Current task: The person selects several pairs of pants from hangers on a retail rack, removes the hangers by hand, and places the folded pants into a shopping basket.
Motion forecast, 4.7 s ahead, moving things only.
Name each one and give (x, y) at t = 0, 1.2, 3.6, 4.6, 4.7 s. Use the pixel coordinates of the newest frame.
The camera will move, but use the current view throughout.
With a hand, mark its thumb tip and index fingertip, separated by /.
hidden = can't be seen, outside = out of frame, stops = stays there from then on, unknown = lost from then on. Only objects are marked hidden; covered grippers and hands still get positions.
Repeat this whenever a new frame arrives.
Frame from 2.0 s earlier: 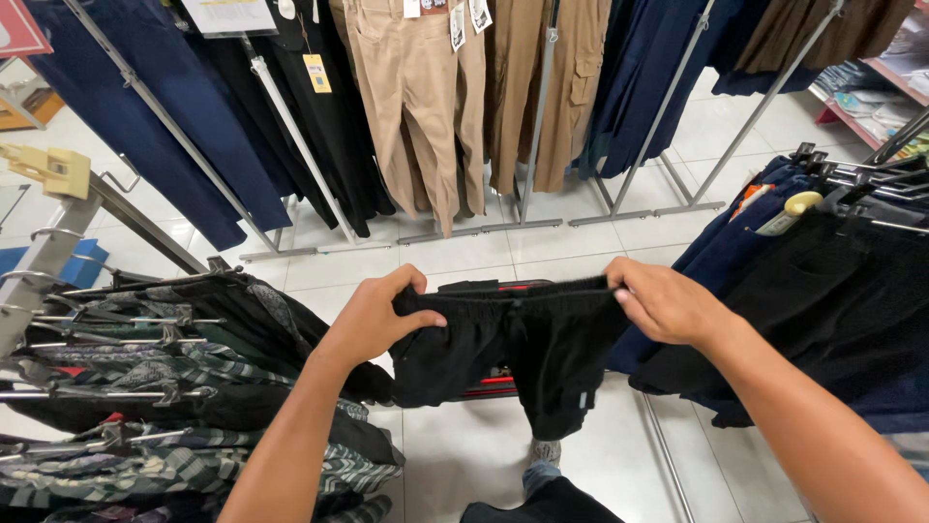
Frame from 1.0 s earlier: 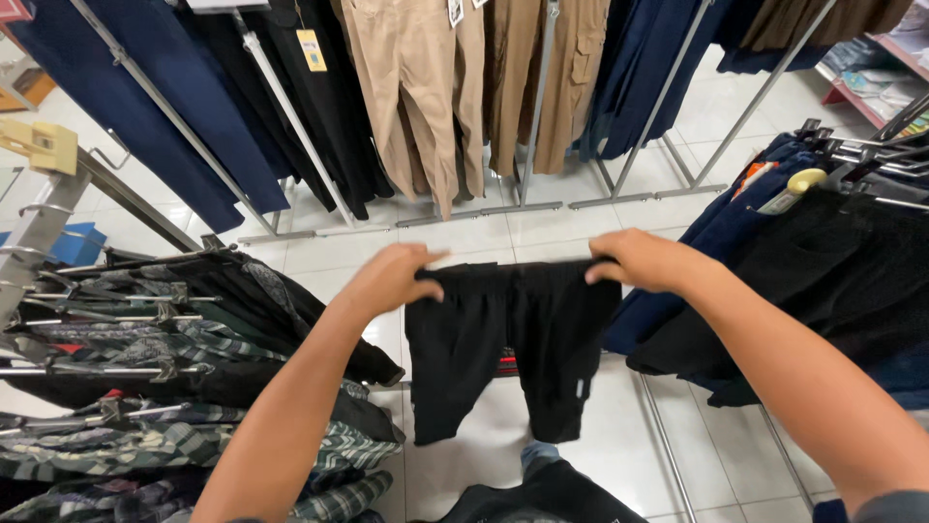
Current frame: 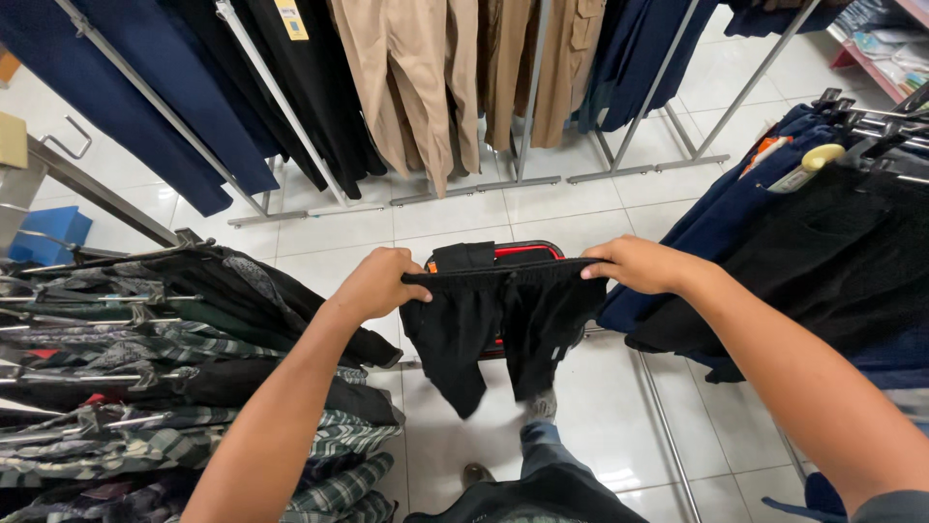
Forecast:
black jogger pants with white stripes: (501, 317) (494, 281) hidden hidden hidden
left hand: (428, 304)/(429, 289) (454, 264)/(452, 259) (725, 486)/(734, 480) outside outside
right hand: (587, 276)/(576, 276) (526, 238)/(533, 238) outside outside outside

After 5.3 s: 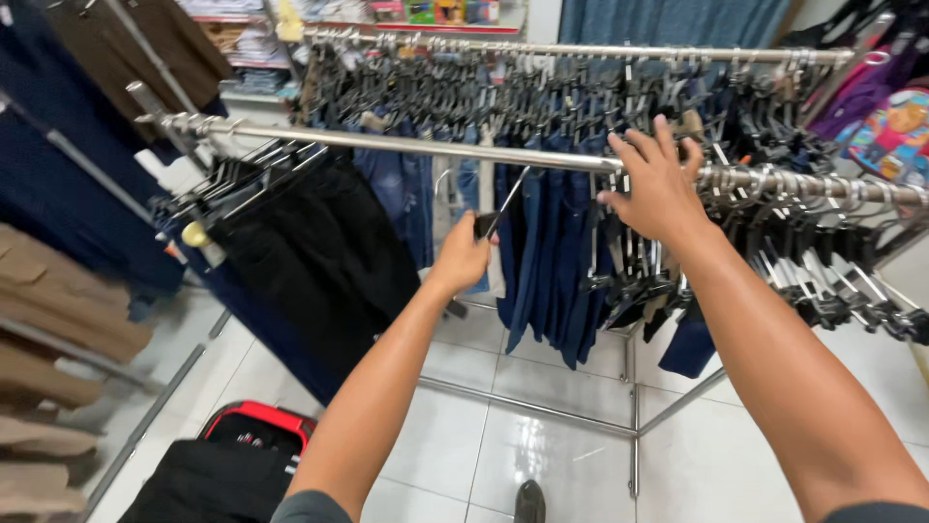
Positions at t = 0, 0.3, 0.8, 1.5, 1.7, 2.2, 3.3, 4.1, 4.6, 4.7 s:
metal hanger with black clips: (483, 228) (427, 297) (360, 408) (351, 429) (369, 431) (381, 487) (423, 426) (395, 479) (406, 510) (404, 506)
left hand: (490, 247)/(477, 224) (440, 307)/(444, 305) (373, 432)/(377, 428) (354, 454)/(352, 454) (374, 459)/(369, 454) (387, 515)/(386, 473) (341, 455)/(370, 429) (380, 505)/(380, 485) outside/(392, 518) outside/(394, 514)
right hand: (604, 200)/(610, 150) (516, 267)/(523, 229) (454, 335)/(439, 321) (427, 392)/(412, 369) (404, 421)/(393, 393) (447, 471)/(444, 419) (437, 441)/(457, 447) (424, 479)/(422, 460) (430, 520)/(410, 499) (417, 522)/(382, 512)

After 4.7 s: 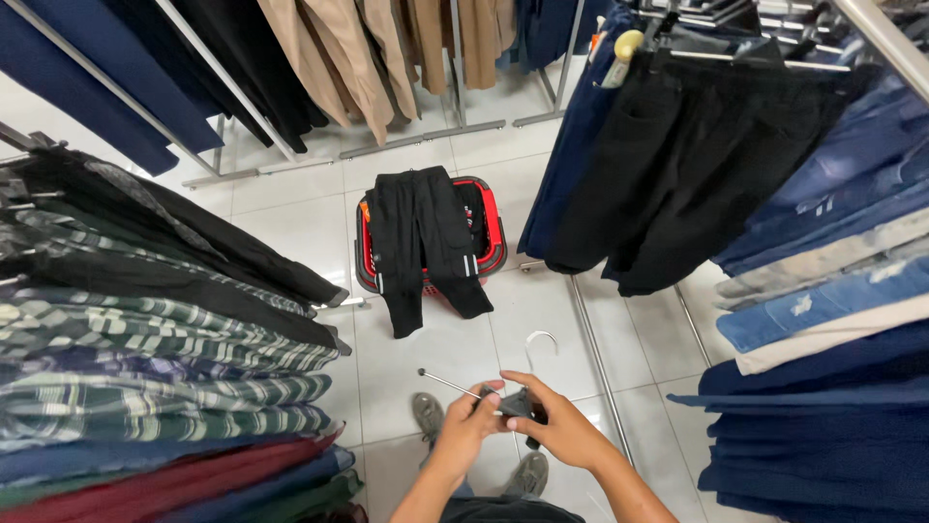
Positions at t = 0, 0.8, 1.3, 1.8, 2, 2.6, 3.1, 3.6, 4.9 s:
black jogger pants with white stripes: (421, 235) (421, 235) (421, 235) (421, 235) (421, 235) (427, 238) (423, 231) (418, 230) (521, 285)
metal hanger with black clips: (517, 405) (385, 305) (361, 296) (431, 222) (447, 197) (442, 169) (453, 166) (467, 183) (681, 257)
left hand: (496, 403)/(504, 395) (375, 305)/(383, 309) (356, 324)/(360, 314) (371, 262)/(371, 264) (392, 251)/(394, 255) (390, 189)/(389, 181) (383, 185)/(379, 181) (363, 196)/(361, 190) (488, 229)/(490, 218)
right hand: (514, 430)/(504, 389) (374, 324)/(363, 300) (352, 315)/(356, 301) (428, 231)/(426, 226) (439, 204)/(444, 203) (433, 180)/(443, 177) (447, 176)/(451, 169) (461, 198)/(463, 186) (650, 277)/(678, 232)

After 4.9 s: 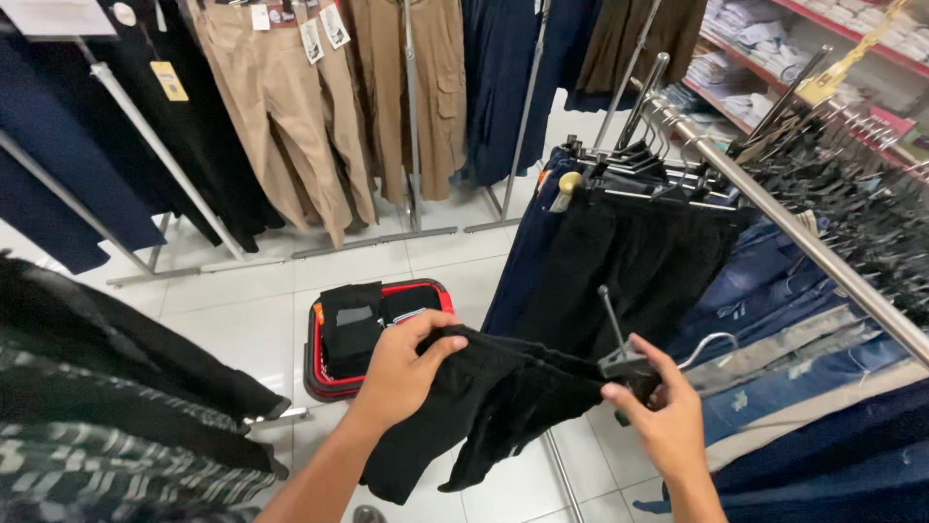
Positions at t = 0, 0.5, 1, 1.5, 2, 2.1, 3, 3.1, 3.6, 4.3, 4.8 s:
black jogger pants with white stripes: (486, 400) (468, 459) (470, 505) (468, 522) outside outside (443, 472) (437, 472) (442, 448) (475, 496) (478, 480)
metal hanger with black clips: (634, 372) (586, 410) (557, 425) (544, 443) (538, 443) (529, 440) (413, 396) (393, 397) (413, 396) (465, 409) (470, 415)
left hand: (460, 349)/(461, 337) (499, 424)/(503, 413) (504, 466)/(504, 448) (514, 483)/(512, 457) (507, 487)/(506, 459) (519, 500)/(512, 451) (370, 446)/(365, 412) (351, 442)/(352, 411) (372, 440)/(379, 421) (426, 445)/(433, 429) (446, 466)/(384, 466)
right hand: (610, 392)/(628, 348) (580, 434)/(565, 380) (564, 434)/(549, 410) (547, 449)/(537, 429) (527, 457)/(512, 422) (520, 456)/(503, 422) (549, 416)/(534, 410) (555, 424)/(536, 414) (536, 413)/(541, 424) (520, 451)/(504, 445) (524, 453)/(516, 451)

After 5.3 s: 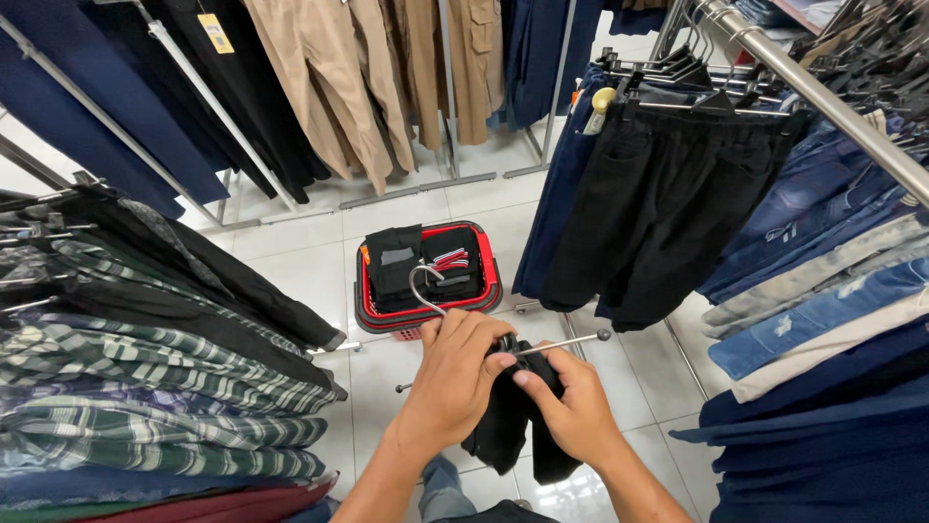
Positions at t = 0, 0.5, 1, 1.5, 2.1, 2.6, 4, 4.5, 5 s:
black jogger pants with white stripes: (515, 414) (517, 426) (514, 412) (528, 429) (529, 399) (521, 402) (520, 404) (523, 377) (508, 373)
metal hanger with black clips: (493, 356) (492, 362) (502, 363) (514, 364) (536, 334) (529, 331) (551, 332) (528, 313) (518, 313)
left hand: (510, 361)/(514, 347) (500, 365)/(495, 359) (515, 366)/(503, 363) (539, 386)/(520, 360) (369, 347)/(454, 326) (493, 383)/(481, 338) (504, 350)/(482, 324) (484, 331)/(447, 332) (452, 321)/(431, 301)
right hand: (522, 380)/(524, 381) (538, 385)/(524, 384) (536, 393)/(529, 385) (539, 398)/(543, 367) (592, 363)/(577, 360) (579, 361)/(571, 377) (594, 341)/(597, 314) (577, 326)/(606, 327) (582, 326)/(602, 300)

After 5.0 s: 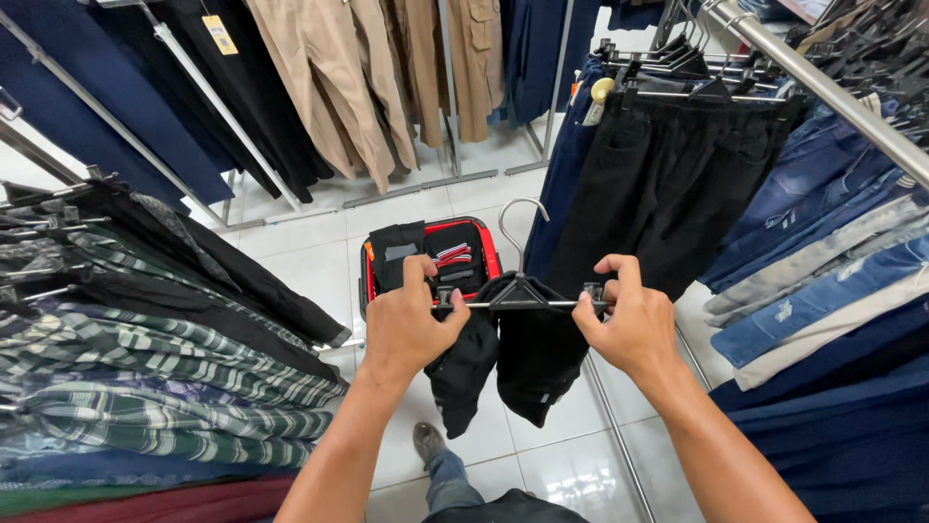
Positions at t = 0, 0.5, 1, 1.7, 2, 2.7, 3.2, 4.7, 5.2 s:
black jogger pants with white stripes: (511, 353) (510, 361) (505, 352) (506, 359) (507, 362) (510, 373) (511, 386) stops
metal hanger with black clips: (520, 295) (508, 296) (527, 297) (516, 297) (515, 299) (507, 309) (515, 314) stops
left hand: (456, 303)/(435, 283) (458, 304)/(448, 298) (459, 304)/(450, 271) (440, 306)/(433, 286) (440, 312)/(427, 300) (327, 287)/(413, 330) (346, 273)/(419, 326) (369, 258)/(401, 310) (372, 256)/(406, 306)
right hand: (583, 308)/(602, 282) (566, 304)/(585, 300) (588, 296)/(605, 254) (600, 298)/(601, 274) (601, 297)/(597, 277) (625, 289)/(601, 278) (681, 283)/(623, 324) (705, 292)/(626, 339) (693, 296)/(636, 343)

